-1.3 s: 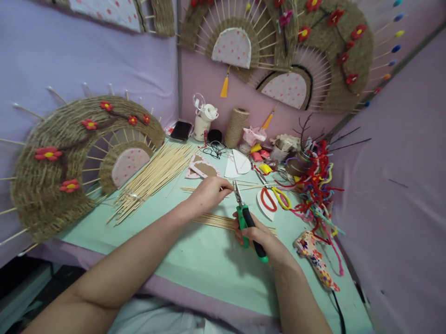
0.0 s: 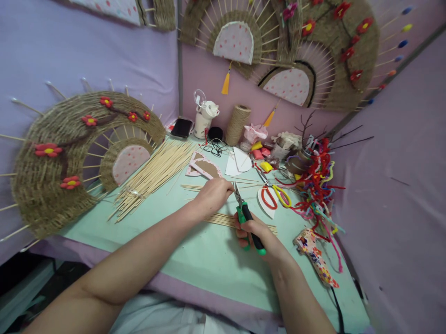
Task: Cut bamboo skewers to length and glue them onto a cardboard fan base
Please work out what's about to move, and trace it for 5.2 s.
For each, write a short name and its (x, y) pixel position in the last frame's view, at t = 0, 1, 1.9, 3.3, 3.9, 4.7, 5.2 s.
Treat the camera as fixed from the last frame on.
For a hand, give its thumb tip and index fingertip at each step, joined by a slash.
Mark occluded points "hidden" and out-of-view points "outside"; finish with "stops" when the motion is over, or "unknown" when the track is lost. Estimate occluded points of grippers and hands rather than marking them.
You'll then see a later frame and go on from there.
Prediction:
green and black shears: (244, 213) (258, 206) (271, 202) (246, 214) (246, 215) (245, 213) (247, 207)
bamboo skewer: (229, 189) (211, 183) hidden hidden hidden hidden hidden
bamboo skewer: hidden hidden hidden (230, 188) (229, 189) (229, 190) (216, 186)
left hand: (228, 190)/(233, 194) (218, 182)/(221, 184) (233, 212)/(234, 218) (232, 190)/(235, 192) (231, 191)/(236, 194) (230, 192)/(233, 196) (225, 187)/(228, 191)
right hand: (241, 226)/(238, 219) (256, 216)/(251, 207) (271, 213)/(259, 203) (245, 229)/(236, 216) (244, 229)/(237, 217) (243, 227)/(238, 220) (246, 220)/(242, 213)

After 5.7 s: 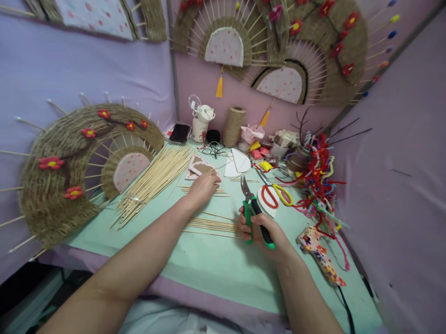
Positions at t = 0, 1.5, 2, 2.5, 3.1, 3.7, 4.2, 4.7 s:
green and black shears: (251, 206) hidden (268, 203) (269, 205) (274, 202) (251, 210) (261, 186) (283, 190)
short bamboo offcut: hidden (228, 127) (220, 94) (251, 163) hidden hidden hidden hidden
left hand: (218, 183)/(221, 186) (227, 132)/(226, 135) (224, 95)/(225, 96) (252, 165)/(252, 166) (283, 217)/(275, 195) (263, 228)/(256, 196) (258, 203)/(257, 181) (234, 216)/(234, 221)

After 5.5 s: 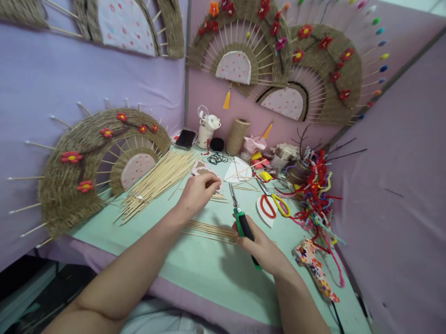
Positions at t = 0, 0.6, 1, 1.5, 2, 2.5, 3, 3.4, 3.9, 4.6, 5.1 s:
green and black shears: (241, 221) (239, 221) (239, 221) (238, 221) (239, 221) (245, 231) (271, 196) (275, 201) (271, 202) (247, 218) (244, 221)
bamboo skewer: (217, 181) (223, 191) (224, 195) (224, 196) (225, 197) (227, 204) (206, 193) hidden hidden hidden hidden
bamboo skewer: hidden hidden hidden hidden hidden hidden hidden hidden hidden (223, 183) (224, 193)
left hand: (219, 184)/(222, 185) (224, 192)/(229, 194) (225, 196)/(231, 198) (226, 197)/(231, 200) (226, 198)/(231, 202) (231, 208)/(233, 215) (212, 190)/(218, 192) (226, 204)/(229, 204) (227, 227)/(228, 231) (224, 186)/(226, 185) (229, 197)/(232, 196)
right hand: (238, 238)/(236, 230) (237, 240)/(235, 230) (237, 238)/(233, 230) (236, 239)/(233, 231) (235, 236)/(233, 231) (239, 245)/(240, 240) (269, 207)/(264, 200) (272, 209)/(267, 200) (268, 211)/(265, 201) (247, 234)/(239, 219) (243, 238)/(238, 226)

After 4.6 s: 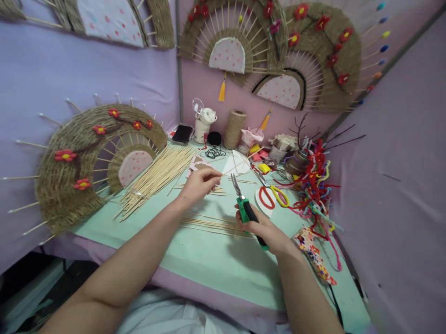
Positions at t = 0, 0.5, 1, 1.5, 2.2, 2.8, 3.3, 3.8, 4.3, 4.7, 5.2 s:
bamboo skewer: (220, 175) (221, 185) (221, 188) stops
left hand: (221, 179)/(223, 177) (226, 189)/(229, 188) (226, 191)/(229, 190) stops
right hand: (244, 224)/(237, 210) (241, 228)/(236, 217) (239, 227)/(236, 217) (239, 228)/(234, 216) stops

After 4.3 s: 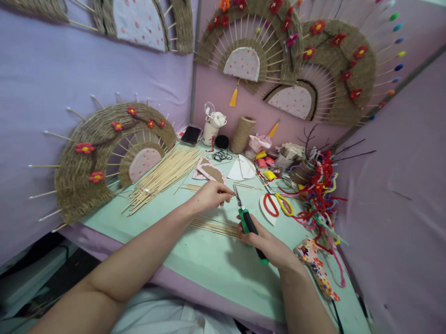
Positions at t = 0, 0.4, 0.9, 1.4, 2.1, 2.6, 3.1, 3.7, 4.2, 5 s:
green and black shears: (245, 218) (245, 219) (246, 219) (245, 219) (255, 209) (264, 207) (268, 204) (246, 216) stops
bamboo skewer: (226, 193) (226, 193) (227, 194) (226, 194) (214, 189) hidden hidden hidden hidden hidden
bamboo skewer: hidden hidden hidden hidden hidden hidden hidden (226, 180) (230, 189) (229, 192)
left hand: (231, 196)/(235, 197) (231, 197)/(235, 198) (232, 197)/(236, 198) (231, 197)/(235, 198) (223, 191)/(228, 194) (229, 197)/(232, 199) (231, 214)/(231, 220) (230, 183)/(231, 183) (233, 193)/(236, 193) (233, 196)/(235, 197)
right hand: (243, 236)/(238, 223) (243, 236)/(238, 223) (243, 236)/(237, 222) (242, 235)/(238, 224) (249, 220)/(248, 215) (258, 217)/(256, 209) (262, 219)/(257, 205) (245, 233)/(237, 217) stops

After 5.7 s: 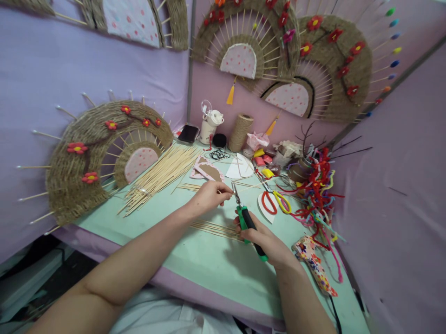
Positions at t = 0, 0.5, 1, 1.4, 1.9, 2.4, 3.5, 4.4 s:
green and black shears: (243, 216) (243, 216) (243, 216) (243, 217) (248, 212) (256, 209) (260, 207) (276, 200)
bamboo skewer: (226, 191) (226, 191) (226, 192) (226, 192) (215, 191) (210, 189) hidden hidden
left hand: (230, 196)/(233, 197) (230, 196)/(234, 196) (230, 196)/(234, 196) (230, 195)/(233, 196) (223, 193)/(228, 196) (218, 187)/(222, 189) (240, 176)/(236, 177) (228, 224)/(229, 230)
right hand: (242, 232)/(235, 220) (242, 233)/(236, 221) (242, 233)/(235, 221) (239, 232)/(235, 222) (242, 222)/(241, 215) (251, 219)/(249, 208) (256, 218)/(252, 207) (269, 210)/(268, 194)

